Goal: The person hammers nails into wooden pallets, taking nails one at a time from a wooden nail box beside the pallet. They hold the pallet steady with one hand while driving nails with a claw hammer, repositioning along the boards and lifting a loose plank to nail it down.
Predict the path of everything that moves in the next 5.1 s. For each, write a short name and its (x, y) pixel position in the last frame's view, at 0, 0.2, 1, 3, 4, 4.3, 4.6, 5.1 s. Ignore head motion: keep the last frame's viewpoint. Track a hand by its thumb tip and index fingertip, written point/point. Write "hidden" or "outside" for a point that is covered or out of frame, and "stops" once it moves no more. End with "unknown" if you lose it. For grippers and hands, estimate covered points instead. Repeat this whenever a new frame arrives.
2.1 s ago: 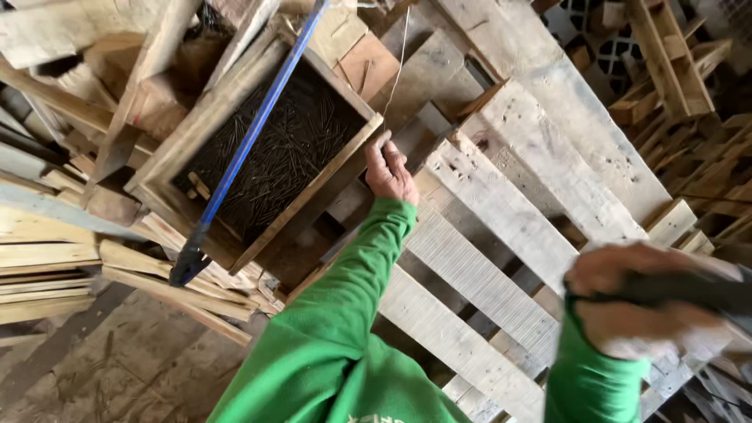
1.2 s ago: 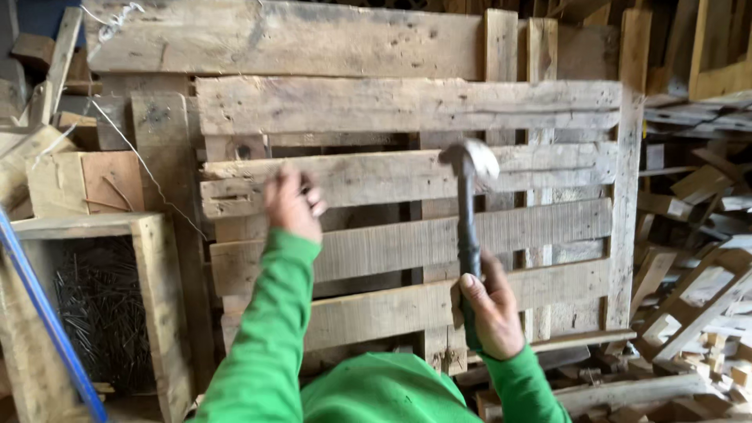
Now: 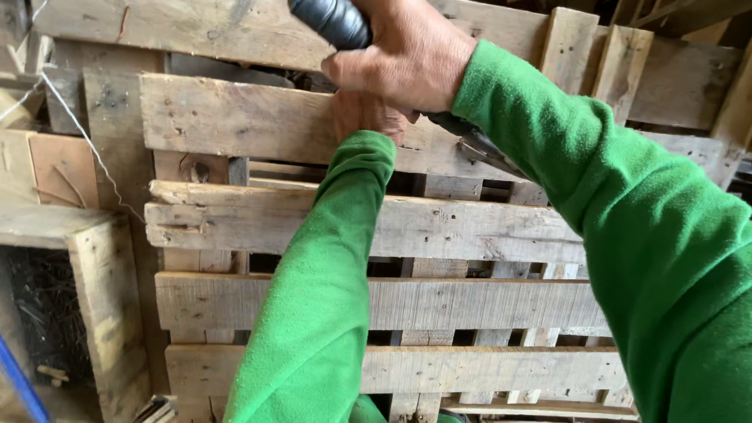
claw hammer with wrapped grip: (430, 114) (307, 64) (517, 180) outside (496, 82) (526, 89) (506, 103) outside
left hand: (403, 60)/(397, 64) (401, 47)/(393, 52) (389, 55)/(381, 55) (412, 45)/(404, 36) (417, 56)/(405, 44) (412, 59)/(400, 59) (412, 48)/(398, 32) (413, 41)/(402, 40)
right hand: (341, 83)/(321, 30) (312, 111)/(284, 66) (663, 290)/(624, 284) outside (386, 15)/(394, 15) (417, 0)/(415, 22) outside/(402, 6) outside

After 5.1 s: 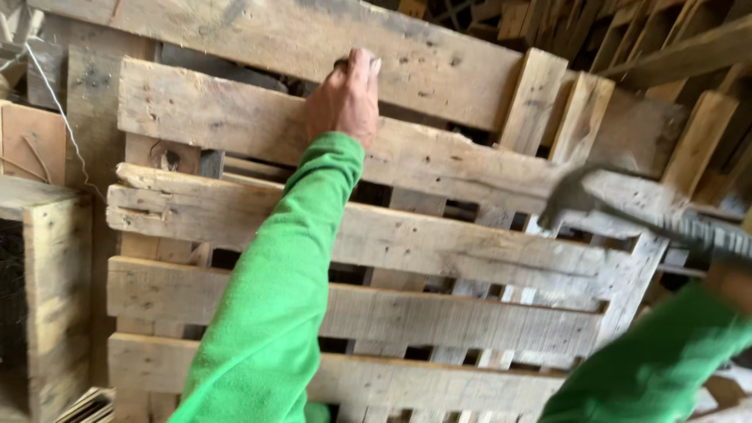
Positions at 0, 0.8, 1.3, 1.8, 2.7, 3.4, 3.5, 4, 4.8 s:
claw hammer with wrapped grip: (676, 229) outside (410, 302) (249, 280) (357, 339) stops
long cracked wooden plank: (417, 156) (417, 156) (417, 156) (417, 156) (415, 150) (395, 137) (398, 134) (441, 111) hidden
left hand: (375, 64)/(367, 62) (325, 265)/(342, 271) (112, 92)/(121, 104) (107, 79)/(120, 92) (399, 213)/(389, 214) (398, 199)/(401, 189) stops
right hand: outside outside (546, 298)/(520, 290) (398, 195)/(399, 217) (544, 171)/(519, 160) (580, 171)/(573, 146) (586, 175)/(581, 149) (652, 173)/(645, 142) unknown

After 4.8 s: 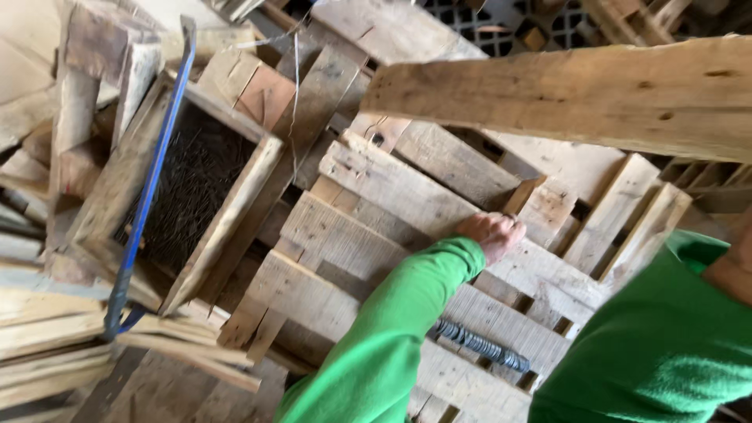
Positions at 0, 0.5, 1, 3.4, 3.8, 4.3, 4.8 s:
long cracked wooden plank: hidden hidden hidden (477, 346) (432, 322) (409, 304) outside
left hand: (518, 234)/(519, 229) (522, 230)/(525, 222) (530, 229)/(530, 222) (415, 278)/(411, 281) (313, 286)/(322, 255) (317, 250)/(302, 235) (337, 341)/(337, 346)

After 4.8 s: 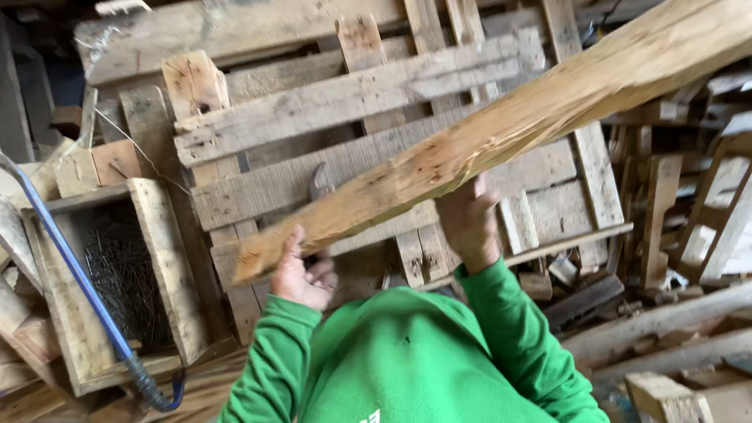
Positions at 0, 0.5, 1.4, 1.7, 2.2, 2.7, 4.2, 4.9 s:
claw hammer with wrapped grip: (322, 182) (322, 182) (322, 182) (322, 182) (322, 182) (322, 182) (332, 181) (528, 234)
long cracked wooden plank: (476, 143) (285, 60) (351, 228) (372, 238) (357, 232) (354, 236) (365, 235) (230, 233)
left hand: (294, 229)/(305, 238) (359, 223)/(365, 241) (320, 254)/(326, 261) (359, 262)/(356, 253) (371, 254)/(367, 254) (368, 256)/(365, 258) (322, 242)/(328, 259) (163, 226)/(174, 242)
right hand: (498, 193)/(470, 136) (362, 159)/(355, 58) (386, 251)/(358, 215) (383, 263)/(359, 230) (384, 260)/(361, 227) (384, 258)/(358, 228) (384, 175)/(373, 156) (526, 249)/(537, 256)

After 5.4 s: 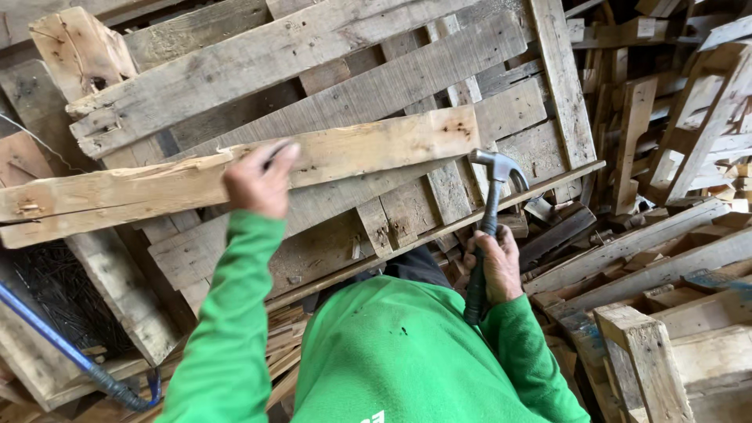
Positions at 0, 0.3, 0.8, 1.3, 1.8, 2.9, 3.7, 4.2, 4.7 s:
claw hammer with wrapped grip: (489, 226) (518, 222) (486, 241) (469, 280) (456, 289) (457, 319) (474, 170) (469, 76) (489, 62)
long cracked wooden plank: (247, 174) (253, 171) (245, 214) (258, 244) (253, 245) (249, 174) (246, 171) (244, 168) (240, 167)
left hand: (296, 151)/(289, 145) (387, 193)/(355, 124) (346, 221)/(320, 164) (371, 255)/(349, 217) (366, 229)/(351, 212) (309, 168)/(280, 121) (292, 102)/(284, 86) (285, 100)/(278, 77) (288, 99)/(281, 78)
right hand: (478, 234)/(486, 231) (494, 241)/(513, 228) (467, 262)/(470, 261) (459, 288)/(452, 295) (439, 300)/(432, 311) (459, 323)/(449, 321) (457, 193)/(457, 161) (509, 24)/(513, 41) (543, 7)/(539, 23)

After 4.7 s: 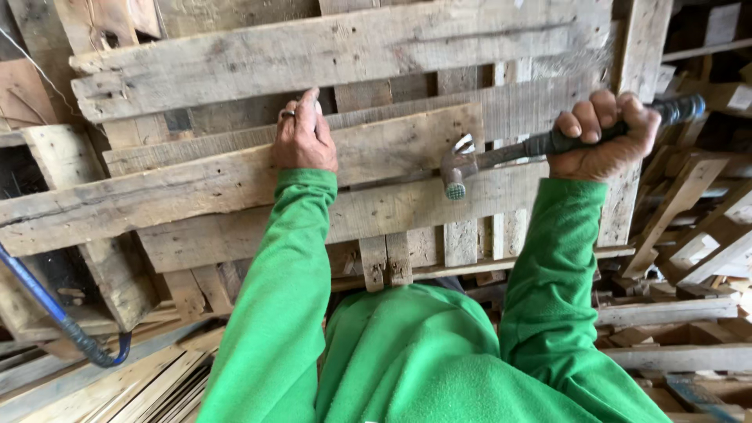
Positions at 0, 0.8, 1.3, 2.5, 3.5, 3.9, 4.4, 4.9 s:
claw hammer with wrapped grip: (552, 142) (367, 279) (316, 243) (174, 94) outside outside outside outside
long cracked wooden plank: (247, 176) (252, 155) (223, 156) stops
left hand: (317, 114)/(315, 90) (323, 79)/(311, 54) (231, 98)/(248, 100) outside/(95, 17) outside/(113, 19) (82, 5)/(76, 20) (105, 16)/(76, 18) (85, 15)/(47, 1)
right hand: (639, 103)/(627, 119) (357, 308)/(343, 290) (305, 291)/(282, 278) (178, 174)/(186, 110) outside outside outside outside

